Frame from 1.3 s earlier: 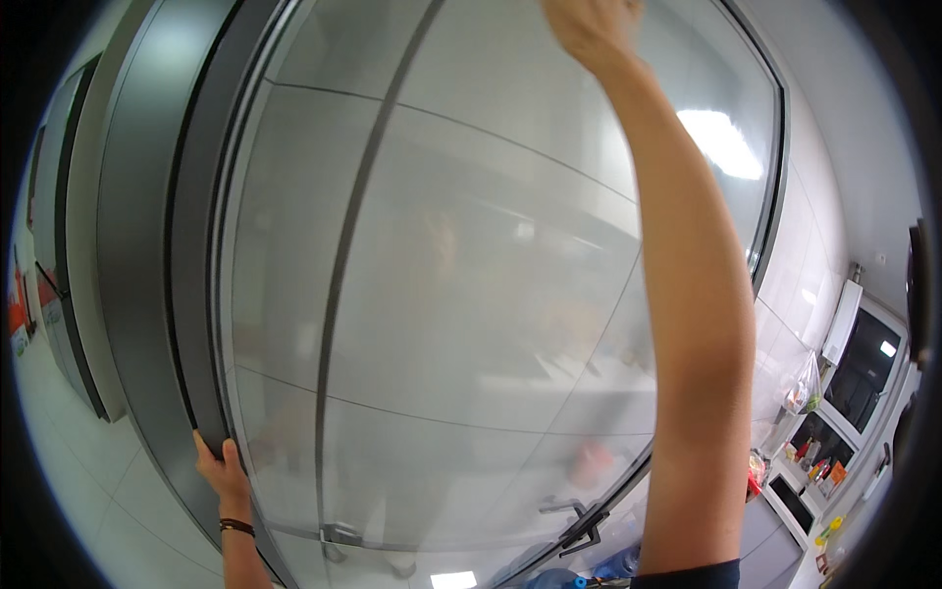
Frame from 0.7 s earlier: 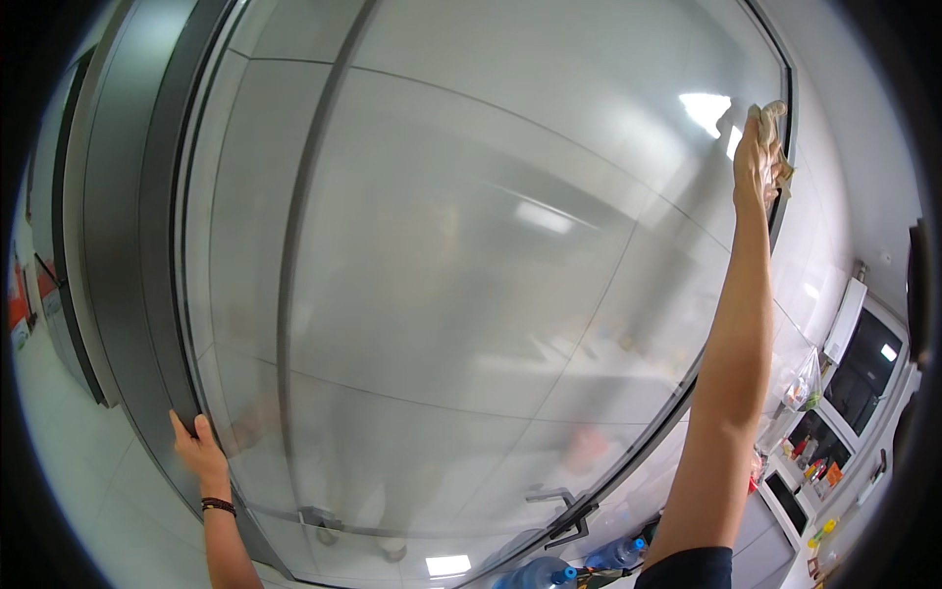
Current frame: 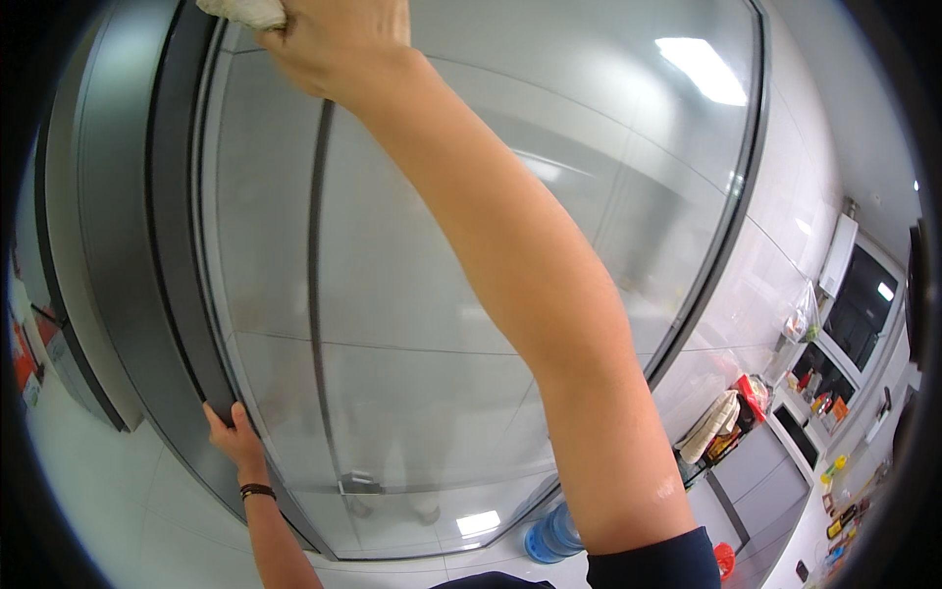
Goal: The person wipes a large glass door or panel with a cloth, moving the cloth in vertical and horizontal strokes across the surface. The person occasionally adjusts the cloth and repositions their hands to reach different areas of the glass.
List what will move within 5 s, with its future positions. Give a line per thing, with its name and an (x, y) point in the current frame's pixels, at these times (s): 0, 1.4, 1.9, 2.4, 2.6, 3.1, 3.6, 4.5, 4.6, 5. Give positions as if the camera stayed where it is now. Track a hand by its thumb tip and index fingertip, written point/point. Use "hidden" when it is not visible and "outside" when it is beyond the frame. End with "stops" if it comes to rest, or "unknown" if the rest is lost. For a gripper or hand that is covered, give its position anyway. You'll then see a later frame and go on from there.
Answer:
beige cleaning cloth: (247, 10) (237, 91) (688, 127) (748, 104) (730, 179) (679, 403) (734, 115) (748, 172) (750, 183) (753, 207)
left hand: (233, 402)/(211, 397) (232, 397)/(207, 391) (219, 396)/(193, 396) (199, 403)/(176, 403) (196, 403)/(174, 404) (208, 400)/(186, 398) (223, 401)/(195, 403) (209, 402)/(186, 402) (203, 401)/(182, 401) (184, 400)/(176, 397)
right hand: (261, 27)/outside (197, 161)/(196, 87) (668, 122)/(671, 85) (735, 83)/(737, 61) (707, 189)/(722, 161) (712, 383)/(704, 379) (710, 82)/(731, 83) (592, 9)/outside (698, 54)/(707, 25) (719, 146)/(728, 115)

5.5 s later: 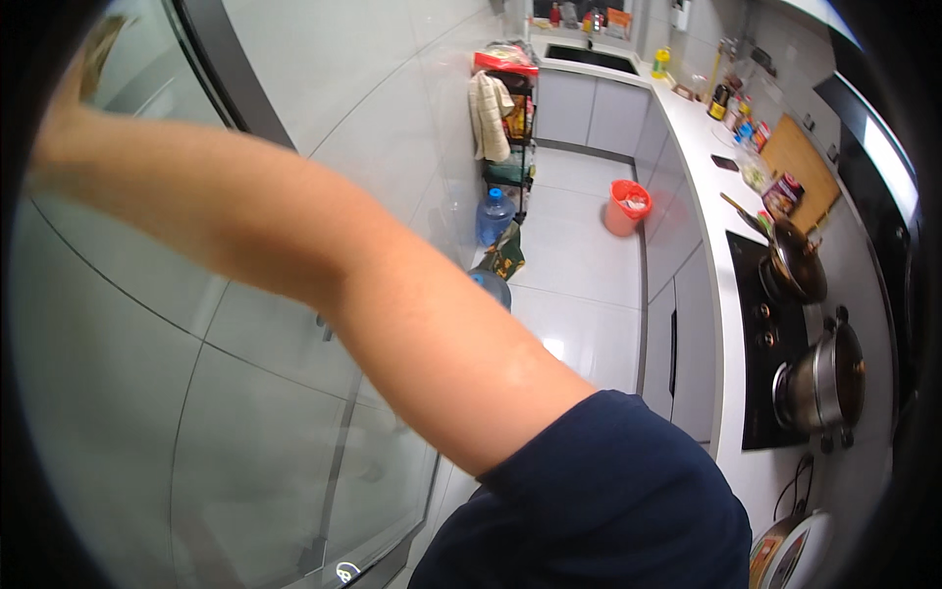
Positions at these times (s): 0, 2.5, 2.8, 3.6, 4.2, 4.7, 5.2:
beige cleaning cloth: (97, 53) hidden hidden hidden hidden (123, 21) hidden

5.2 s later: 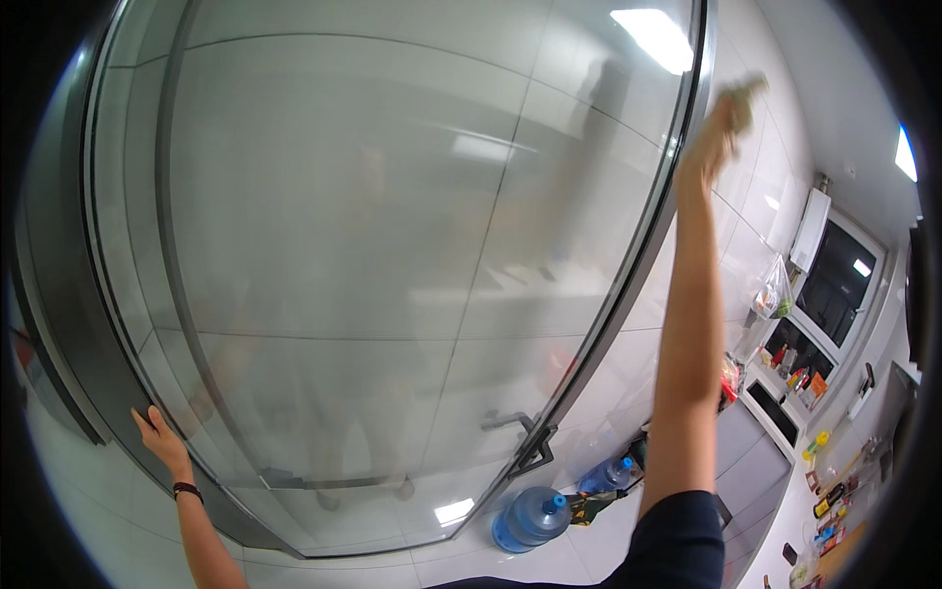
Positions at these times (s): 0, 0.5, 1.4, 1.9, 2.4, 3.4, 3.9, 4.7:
beige cleaning cloth: (739, 106) (617, 175) (547, 268) (597, 102) (443, 396) (342, 422) (195, 230) (223, 73)
right hand: (727, 94)/(717, 96) (581, 192)/(596, 149) (510, 286)/(506, 246) (568, 127)/(584, 78) (434, 410)/(407, 403) (353, 429)/(310, 436) (211, 257)/(154, 223) (165, 72)/(135, 31)

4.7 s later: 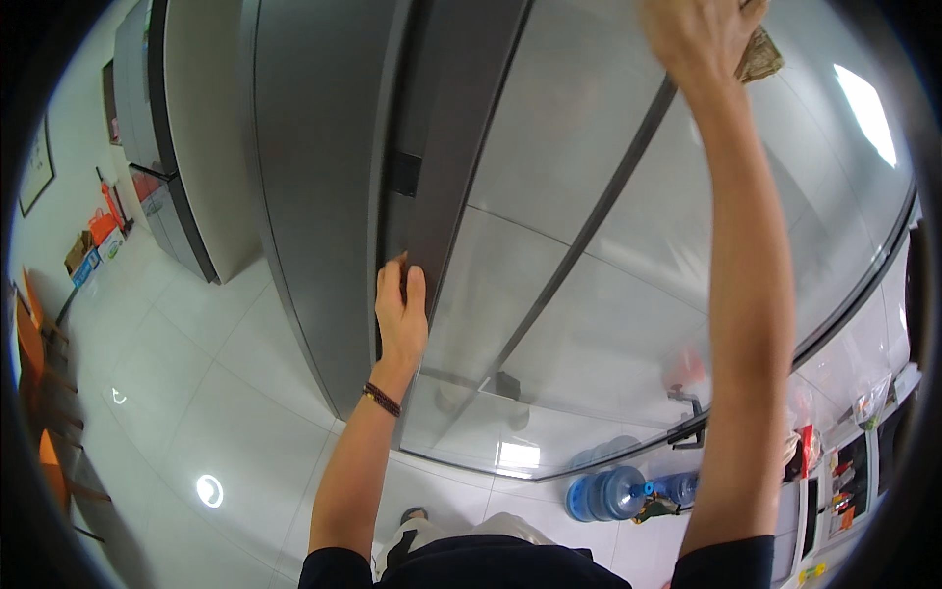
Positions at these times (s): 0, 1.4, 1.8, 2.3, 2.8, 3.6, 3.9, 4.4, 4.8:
beige cleaning cloth: (748, 50) (559, 397) (718, 378) (698, 337) (761, 375) (767, 334) (639, 413) (874, 267) (706, 371)
left hand: (413, 269)/(410, 259) (376, 388)/(366, 370) (380, 351)/(370, 335) (352, 265)/(331, 258) (334, 273)/(323, 268) (332, 275)/(315, 268) (325, 269)/(313, 265) (345, 275)/(320, 270) (343, 275)/(329, 270)
right hand: outside (561, 407)/(541, 392) (694, 367)/(724, 381) (673, 331)/(695, 312) (747, 369)/(766, 364) (739, 324)/(766, 306) (618, 409)/(630, 401) (862, 245)/(881, 238) (682, 368)/(700, 349)

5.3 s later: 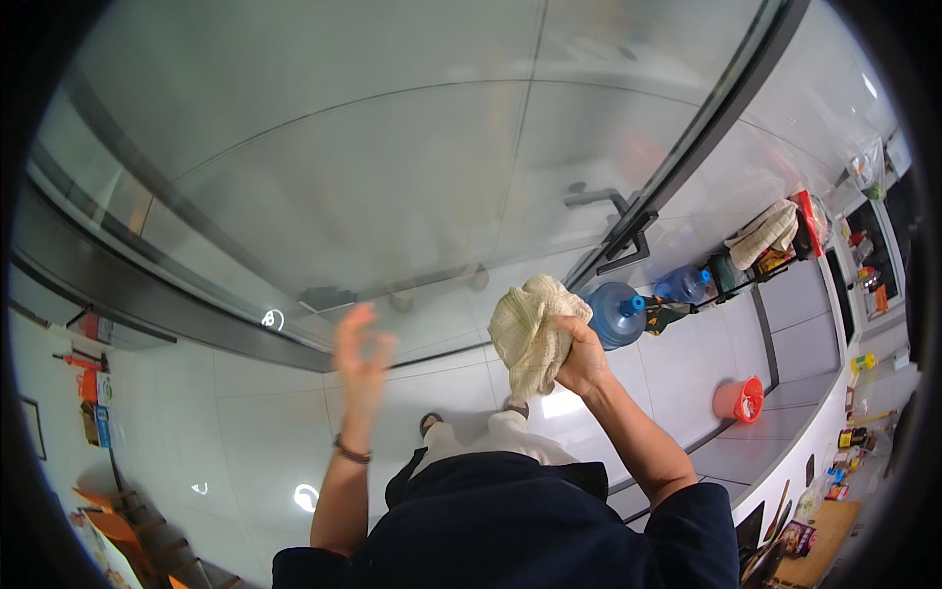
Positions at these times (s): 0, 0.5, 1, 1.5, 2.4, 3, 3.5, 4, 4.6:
beige cleaning cloth: (536, 330) (507, 333) (515, 312) (514, 315) (526, 309) (469, 352) (376, 349) (267, 234) (100, 215)
left hand: (385, 334)/(367, 307) (500, 349)/(484, 314) (490, 333)/(462, 316) (482, 329)/(472, 308) (476, 364)/(485, 351) (459, 338)/(438, 288) (311, 352)/(347, 319) (338, 213)/(275, 193) (142, 161)/(82, 192)
right hand: (560, 309)/(532, 304) (528, 313)/(494, 315) (539, 303)/(505, 298) (539, 308)/(509, 300) (538, 299)/(522, 291) (479, 345)/(462, 337) (500, 271)/(493, 264) (688, 232)/(696, 215) (708, 181)/(701, 166)

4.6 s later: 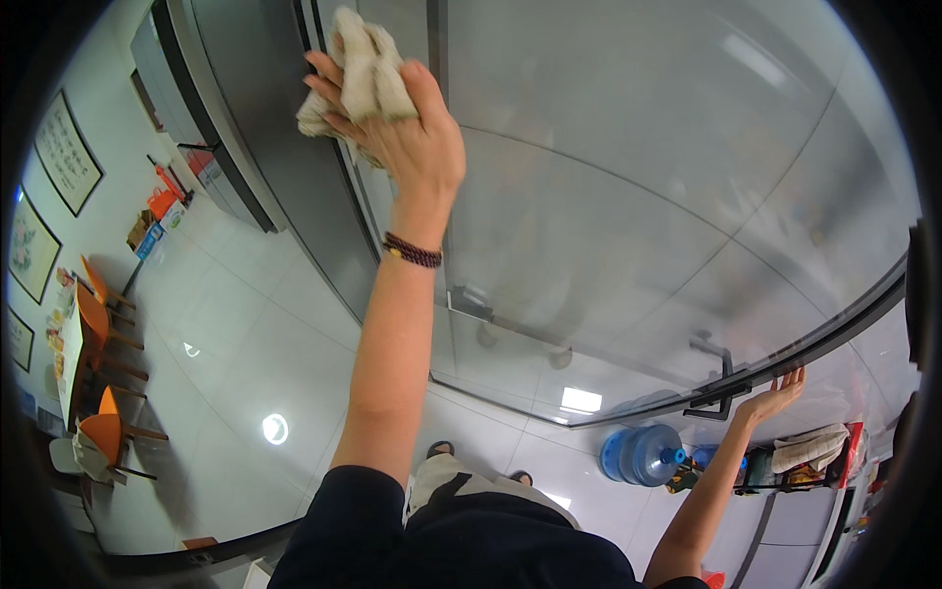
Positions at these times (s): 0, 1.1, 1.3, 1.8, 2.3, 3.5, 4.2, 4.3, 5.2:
beige cleaning cloth: (358, 85) (540, 207) (518, 329) (462, 254) (870, 237) (768, 281) (711, 286) (709, 280) (740, 369)
left hand: (439, 80)/(349, 49) (598, 240)/(616, 199) (546, 337)/(553, 315) (486, 233)/(434, 236) (861, 273)/(899, 253) (748, 284)/(794, 293) (736, 291)/(709, 259) (737, 284)/(694, 257) (753, 341)/(743, 339)
right hand: (801, 383)/(801, 367) (777, 374)/(783, 371) (778, 373)/(785, 369) (769, 371)/(776, 368) (747, 367)/(760, 360) (653, 454)/(662, 448) (705, 534)/(704, 529) (710, 536)/(709, 531) unknown

